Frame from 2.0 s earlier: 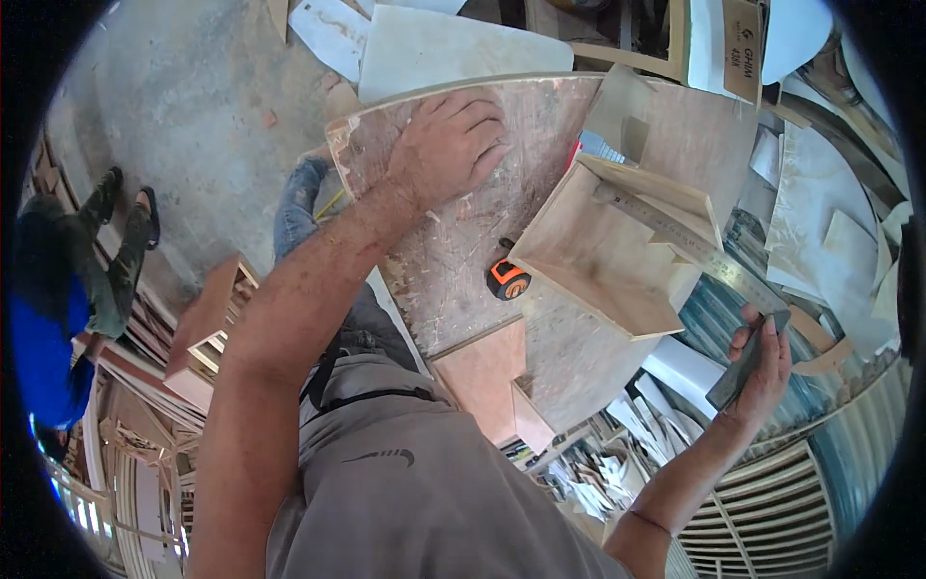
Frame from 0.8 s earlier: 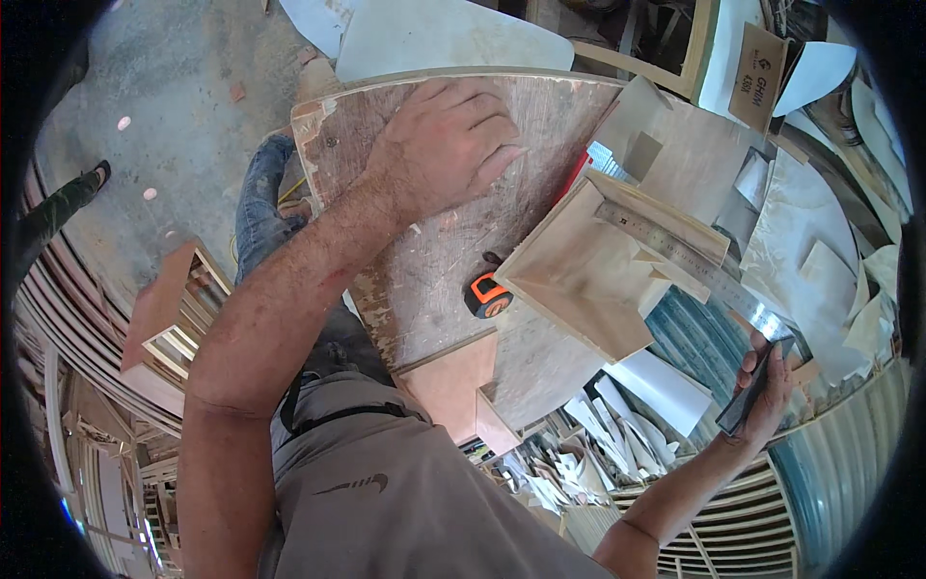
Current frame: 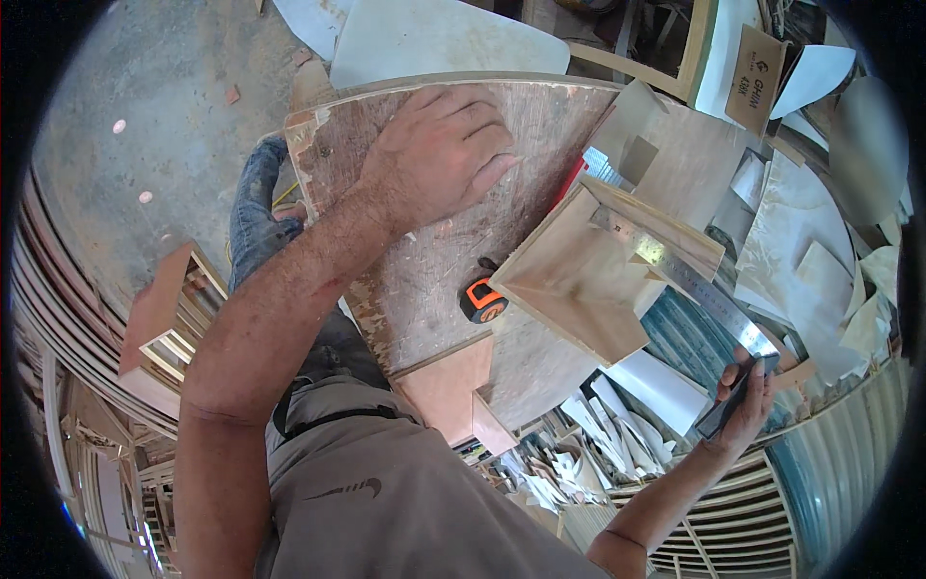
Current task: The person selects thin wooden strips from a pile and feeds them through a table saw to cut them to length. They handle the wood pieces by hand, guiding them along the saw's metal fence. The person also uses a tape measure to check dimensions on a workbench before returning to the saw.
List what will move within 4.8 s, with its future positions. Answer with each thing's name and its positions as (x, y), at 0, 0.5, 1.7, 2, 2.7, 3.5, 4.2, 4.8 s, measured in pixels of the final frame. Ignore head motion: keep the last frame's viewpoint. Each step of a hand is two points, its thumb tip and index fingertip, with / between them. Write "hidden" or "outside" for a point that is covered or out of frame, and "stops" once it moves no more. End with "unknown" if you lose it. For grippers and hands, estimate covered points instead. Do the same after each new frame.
steel try square: (705, 295) (708, 288) (713, 274) (630, 374) (413, 247) (474, 262) (489, 263) (494, 268)
left hand: (506, 161)/(500, 143) (501, 165)/(504, 143) (448, 171)/(447, 135) (139, 294)/(140, 289) unknown
right hand: (765, 361)/(753, 347) (769, 357)/(756, 347) (766, 321)/(749, 313) (611, 419)/(613, 405) (311, 320)/(358, 302) (460, 322)/(447, 318) (468, 323)/(455, 324) (480, 331)/(467, 331)

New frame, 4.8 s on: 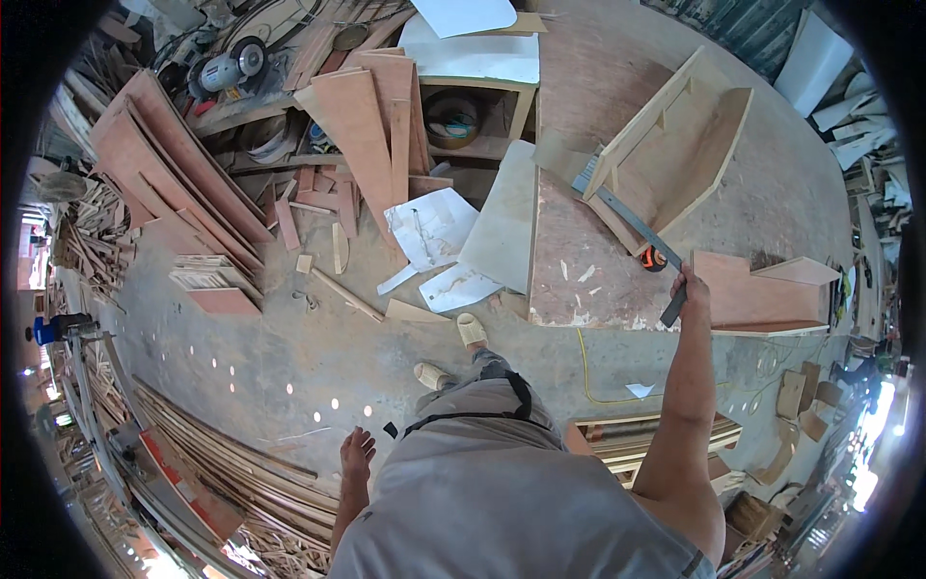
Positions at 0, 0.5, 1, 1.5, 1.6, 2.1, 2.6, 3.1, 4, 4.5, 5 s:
steel try square: (648, 237) (628, 285) hidden hidden hidden hidden hidden hidden hidden hidden hidden
left hand: (357, 428)/(361, 428) (362, 427)/(368, 428) (353, 436)/(360, 434) (111, 488)/(116, 481) (92, 503)/(96, 494) (64, 456)/(71, 452) (127, 381)/(134, 381) (89, 335)/(93, 335) (68, 344)/(71, 343) (71, 349)/(73, 346) (75, 371)/(77, 369)
right hand: (685, 261)/(682, 269) (671, 301)/(668, 313) (576, 243)/(582, 245) (340, 266)/(347, 265) (306, 284)/(313, 283) (222, 274)/(228, 276) (161, 291)/(164, 293) (129, 254)/(131, 255) (93, 258)/(96, 256) (63, 335)/(64, 336) (81, 315)/(81, 312)

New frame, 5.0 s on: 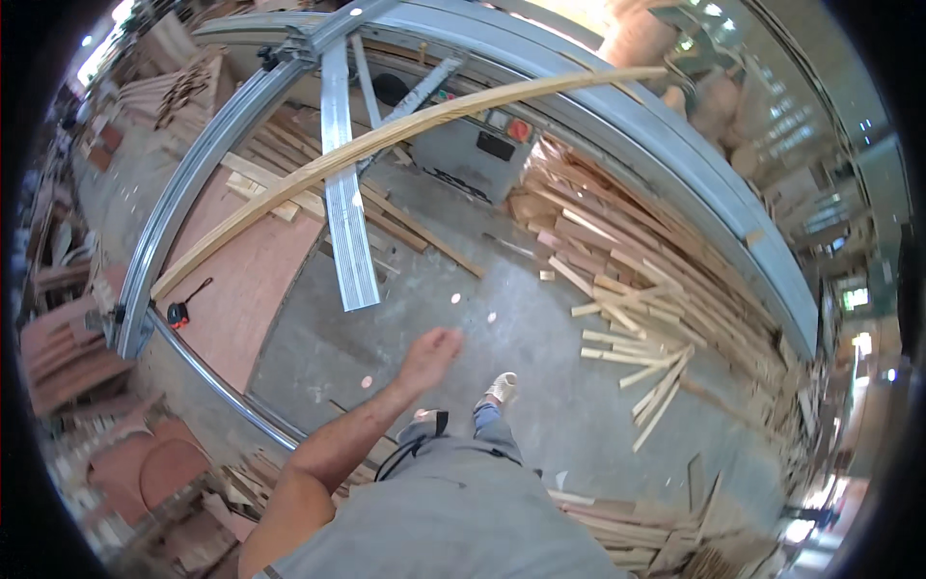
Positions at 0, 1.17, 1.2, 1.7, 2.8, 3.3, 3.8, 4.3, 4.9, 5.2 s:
long pine strip: (369, 143) (359, 133) (358, 127) (360, 94) (335, 125) (348, 106) stops
grey metal flip stop: hidden (293, 42) (293, 42) (293, 42) (293, 42) (288, 63) (258, 53) stops
left hand: (457, 334)/(460, 342) (449, 107)/(429, 105) (448, 98)/(428, 95) (361, 70)/(344, 62) (218, 236)/(206, 228) (298, 66)/(289, 78) (342, 34)/(329, 31) outside outside outside
right hand: (536, 512)/(533, 518) (562, 68)/(560, 67) (555, 45)/(551, 44) (543, 8)/(528, 12) (324, 75)/(324, 86) (375, 61)/(393, 76) (494, 34)/(499, 40) (527, 24)/(529, 26) (516, 32)/(513, 31) (526, 29)/(526, 29)

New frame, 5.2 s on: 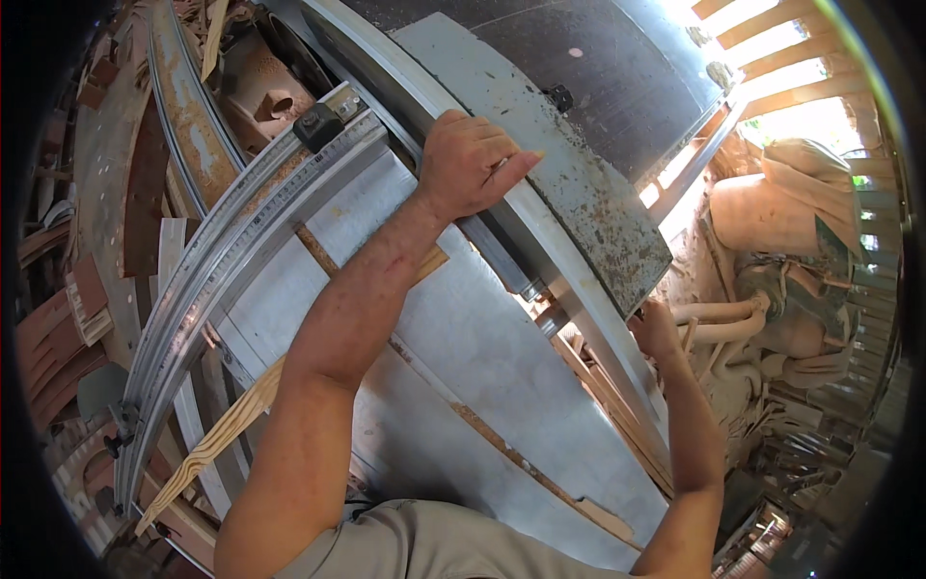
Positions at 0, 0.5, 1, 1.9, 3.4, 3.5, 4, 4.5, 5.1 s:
metal rip fence: (524, 206) (522, 203) (517, 202) (541, 204) (558, 224) (564, 224) (544, 222) stops
left hand: (538, 160)/(510, 166) (520, 134)/(493, 150) (521, 136)/(498, 148) (561, 130)/(516, 140) (569, 115)/(530, 138) (579, 119)/(539, 142) (542, 116)/(507, 133) stops
right hand: (627, 319)/(630, 306) (660, 328)/(658, 324) (648, 395)/(653, 379) (653, 381)/(660, 366) stops

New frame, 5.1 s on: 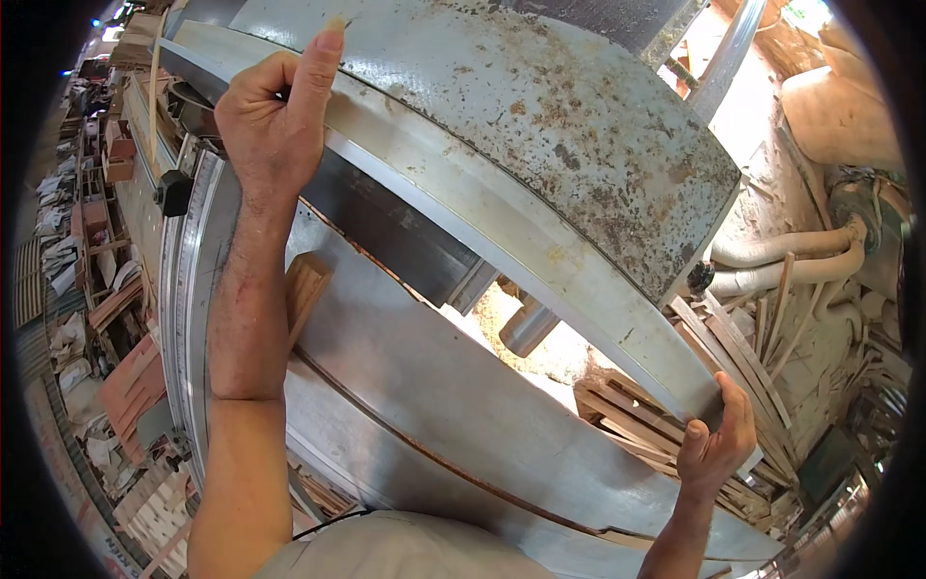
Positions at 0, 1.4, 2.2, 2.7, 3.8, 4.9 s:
metal rip fence: (470, 185) (437, 169) (400, 132) (355, 83) (302, 84) (356, 87)
left hand: (332, 38)/(325, 92) (344, 65)/(340, 99) (371, 44)/(354, 96) (384, 30)/(379, 76) (352, 30)/(355, 70) (305, 25)/(322, 51)
right hand: (691, 426)/(725, 376) (689, 259)/(678, 283) (687, 290)/(689, 278) outside outside (537, 235)/(586, 238)

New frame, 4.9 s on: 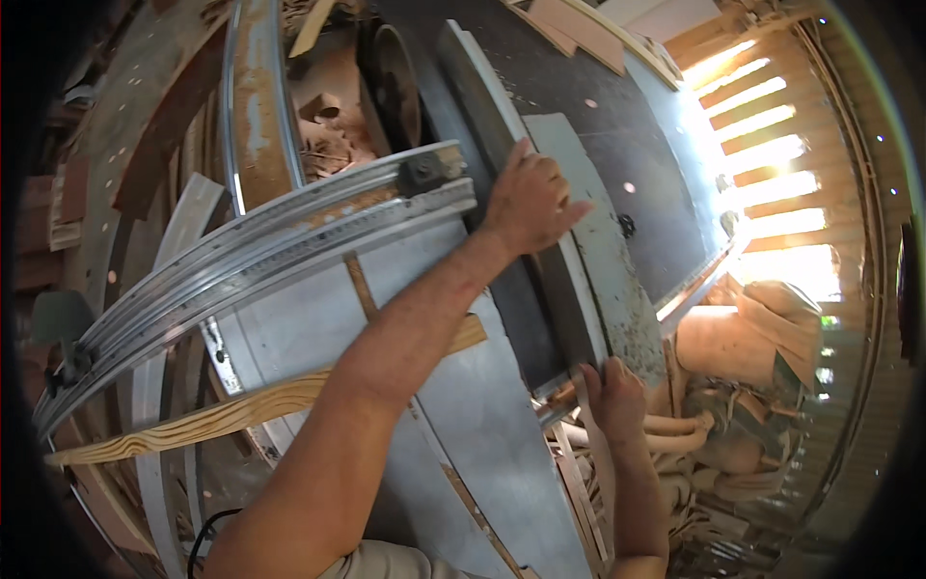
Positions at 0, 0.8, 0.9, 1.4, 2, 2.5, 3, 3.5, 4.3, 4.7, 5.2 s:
metal rip fence: (558, 246) (565, 250) (566, 253) (568, 249) (562, 257) (570, 269) (569, 260) (567, 255) (574, 274) (576, 271) (574, 264)
left hand: (591, 207)/(559, 206) (582, 206)/(557, 207) (585, 207)/(559, 208) (588, 207)/(558, 210) (588, 235)/(554, 234) (599, 228)/(556, 238) (597, 225)/(562, 235) stops
right hand: (584, 372)/(605, 382) (615, 208)/(619, 225) (617, 207)/(617, 220) (617, 208)/(615, 216) (590, 398)/(608, 404) (600, 448)/(618, 454) (652, 237)/(654, 223) (629, 211)/(629, 218) (628, 205)/(614, 218) (627, 206)/(619, 226) (627, 204)/(615, 219)

